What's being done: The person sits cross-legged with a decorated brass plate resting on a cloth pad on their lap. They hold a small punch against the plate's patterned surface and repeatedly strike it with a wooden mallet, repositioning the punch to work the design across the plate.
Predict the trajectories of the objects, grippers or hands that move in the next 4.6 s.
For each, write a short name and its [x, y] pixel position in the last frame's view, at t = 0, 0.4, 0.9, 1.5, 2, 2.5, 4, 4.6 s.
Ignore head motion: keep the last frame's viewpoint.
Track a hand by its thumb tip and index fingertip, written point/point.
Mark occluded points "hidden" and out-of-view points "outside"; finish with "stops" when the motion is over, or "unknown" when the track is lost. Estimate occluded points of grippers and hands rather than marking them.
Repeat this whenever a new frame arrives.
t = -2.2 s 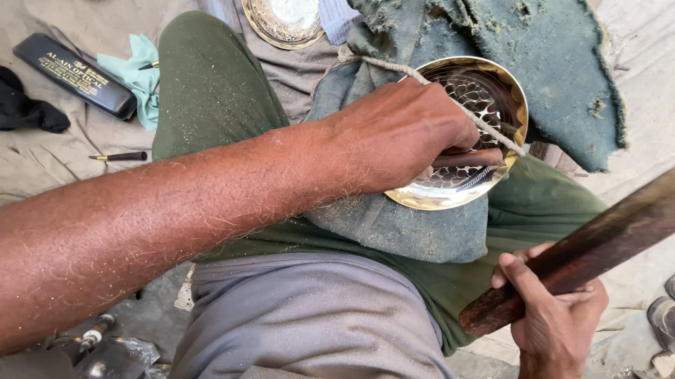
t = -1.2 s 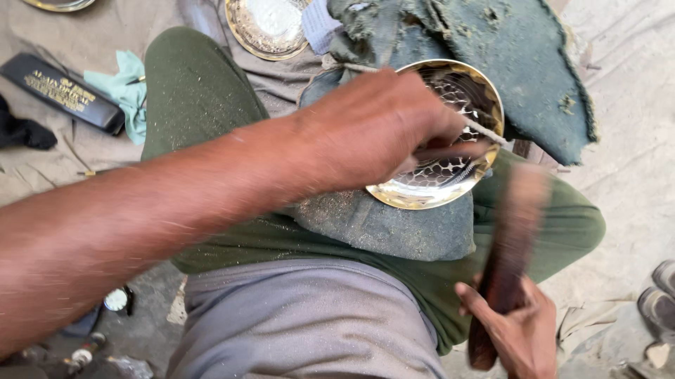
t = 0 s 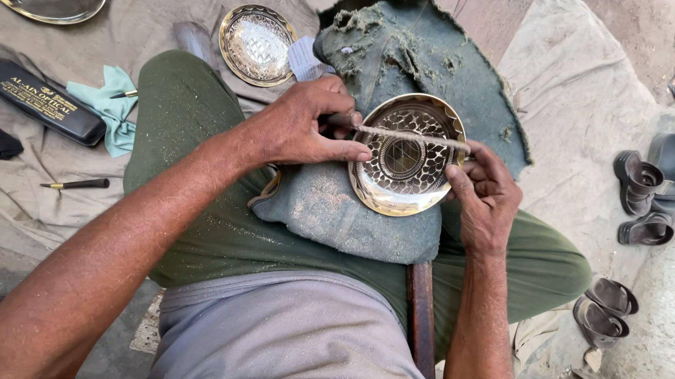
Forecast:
small metal punch: [340, 120] [339, 100] [377, 152] [432, 176] stops
dark wooden mallet stick: [421, 316] [421, 316] [421, 316] [450, 298] [526, 239] [530, 184] [519, 186] [491, 204]
left hand: [361, 161]/[339, 137] [358, 163]/[347, 121] [369, 167]/[386, 149] [417, 197]/[438, 163] [424, 195]/[427, 172] [413, 199]/[428, 167] [411, 200]/[423, 167] [411, 188]/[419, 172]
right hand: [452, 172]/[468, 145] [433, 192]/[468, 157] [471, 226]/[492, 199] [451, 302]/[441, 293] [473, 275]/[492, 254] [507, 249]/[521, 240] [504, 243]/[514, 234] [497, 258]/[496, 242]

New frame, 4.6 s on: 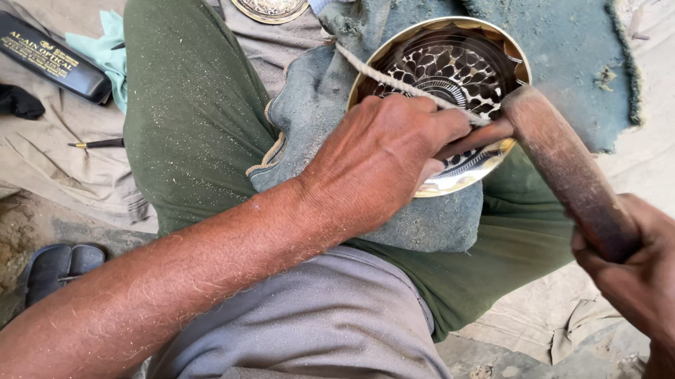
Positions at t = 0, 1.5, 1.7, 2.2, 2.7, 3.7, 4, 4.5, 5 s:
dark wooden mallet stick: [572, 176] [626, 176] [651, 218] [649, 209] [632, 221] [627, 230] [631, 245] [619, 217] [594, 201]
left hand: [448, 155]/[461, 132] [463, 150]/[455, 136] [453, 163]/[481, 124] [478, 141]/[461, 133] [466, 144]/[457, 138] [489, 148]/[454, 146] [459, 152]/[504, 129] [496, 155]/[457, 148] [483, 157]/[475, 139]
right hand: [567, 241]/[570, 221] [566, 242]/[579, 212] [574, 245]/[602, 210] [557, 246]/[569, 213] [550, 242]/[569, 215] [545, 245]/[570, 219] [551, 250]/[580, 221] [536, 250]/[559, 223] [533, 254]/[550, 234]

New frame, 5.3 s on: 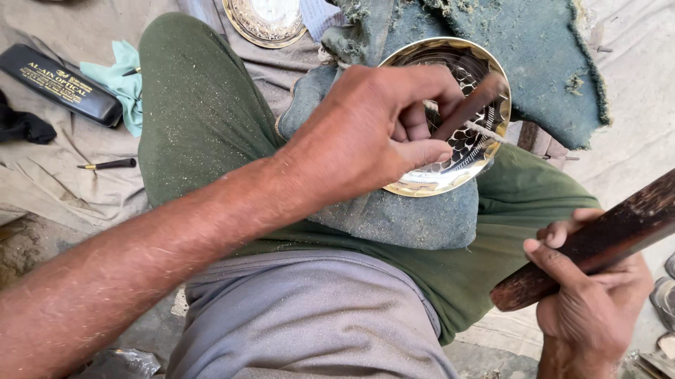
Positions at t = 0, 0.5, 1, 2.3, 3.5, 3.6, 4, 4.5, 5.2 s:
small metal punch: [465, 109] [454, 144] [457, 145] [450, 149] [447, 154] [447, 152] [446, 154] stops
dark wooden mallet stick: [597, 240] [568, 248] [550, 209] [550, 220] [509, 227] [559, 226] [546, 219] [551, 219] [496, 233]
left hand: [441, 157]/[449, 121] [442, 159]/[472, 128] [462, 146]/[468, 136] [474, 150]/[436, 145] [467, 157]/[438, 151] [469, 157]/[432, 149] [467, 157]/[430, 147] [464, 154]/[449, 147] [464, 160]/[428, 150]
right hand: [534, 245]/[568, 225] [494, 275]/[530, 246] [496, 241]/[518, 223] [491, 250]/[507, 242] [483, 259]/[495, 247] [487, 254]/[496, 248] [482, 254]/[494, 247] [482, 262]/[493, 254] [472, 270]/[479, 258]

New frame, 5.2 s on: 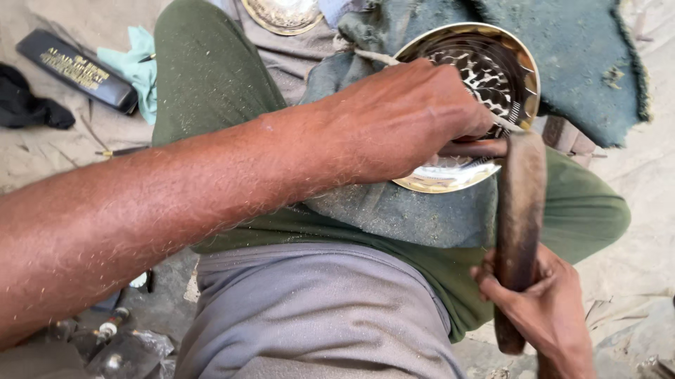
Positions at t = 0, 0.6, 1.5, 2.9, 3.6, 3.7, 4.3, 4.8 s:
dark wooden mallet stick: [519, 234] [526, 241] [527, 231] [555, 239] [501, 241] [535, 244] stops
left hand: [494, 154]/[454, 142] [504, 159]/[451, 139] [489, 151]/[455, 138] [498, 159]/[445, 140] [496, 166]/[444, 141] [484, 160]/[436, 140] [492, 169]/[438, 137] [455, 163]/[447, 139]
right hand: [490, 271]/[499, 259] [475, 264]/[490, 254] [488, 261]/[499, 249] [476, 263]/[489, 256] [471, 274]/[480, 265] [478, 264]/[491, 256] [474, 258]/[489, 254] [474, 272]/[485, 263]

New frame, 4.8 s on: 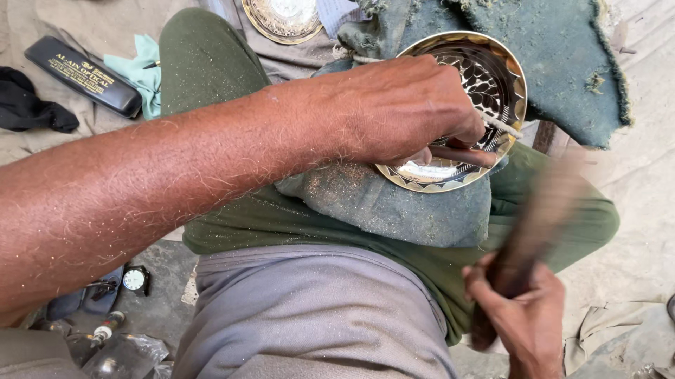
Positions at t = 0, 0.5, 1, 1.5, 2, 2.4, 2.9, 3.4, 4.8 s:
dark wooden mallet stick: [525, 245] [491, 245] [558, 246] [567, 253] [584, 212] [578, 255] [529, 226] [567, 236] [598, 270]
left hand: [449, 161]/[441, 138] [449, 160]/[436, 142] [445, 159]/[440, 140] [479, 161]/[455, 137] [469, 159]/[444, 144] [435, 164]/[458, 148] [447, 169]/[446, 151] [492, 153]/[455, 148] [479, 166]/[459, 144]
right hand: [467, 272]/[479, 263] [466, 276]/[477, 268] [478, 260]/[492, 254] [482, 256]/[495, 254] [510, 252]/[548, 230] [506, 265]/[558, 238] [492, 266]/[524, 247] [495, 260]/[539, 231] [541, 248]/[586, 224]

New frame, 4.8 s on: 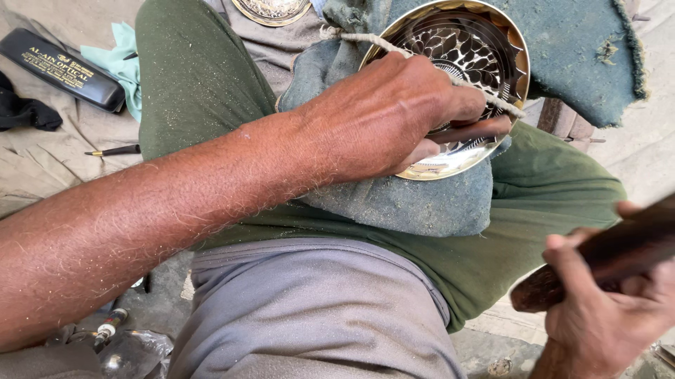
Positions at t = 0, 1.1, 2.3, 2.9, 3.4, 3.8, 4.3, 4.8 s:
decorated brass plate: [444, 89] [463, 74] [468, 84] [458, 88] [456, 92] [452, 103] [467, 97] [466, 96]
small metal punch: [467, 132] [394, 41] [383, 118] [377, 66] [375, 86] [386, 91] [368, 91] [366, 92]
dark wooden mallet stick: [612, 256] [471, 252] [657, 88] [596, 293] outside [573, 61] [659, 39] [671, 27]
left hand: [484, 148]/[462, 124] [424, 54]/[391, 51] [417, 90]/[381, 88] [419, 73]/[394, 37] [406, 60]/[378, 47] [411, 58]/[384, 67] [385, 163]/[394, 60] [393, 148]/[366, 97]
right hand: [550, 234]/[599, 208] [432, 276]/[463, 268] [561, 102]/[607, 82] [499, 283]/[527, 278] outside [516, 165]/[531, 135] [522, 131]/[559, 88] [534, 125]/[554, 99]

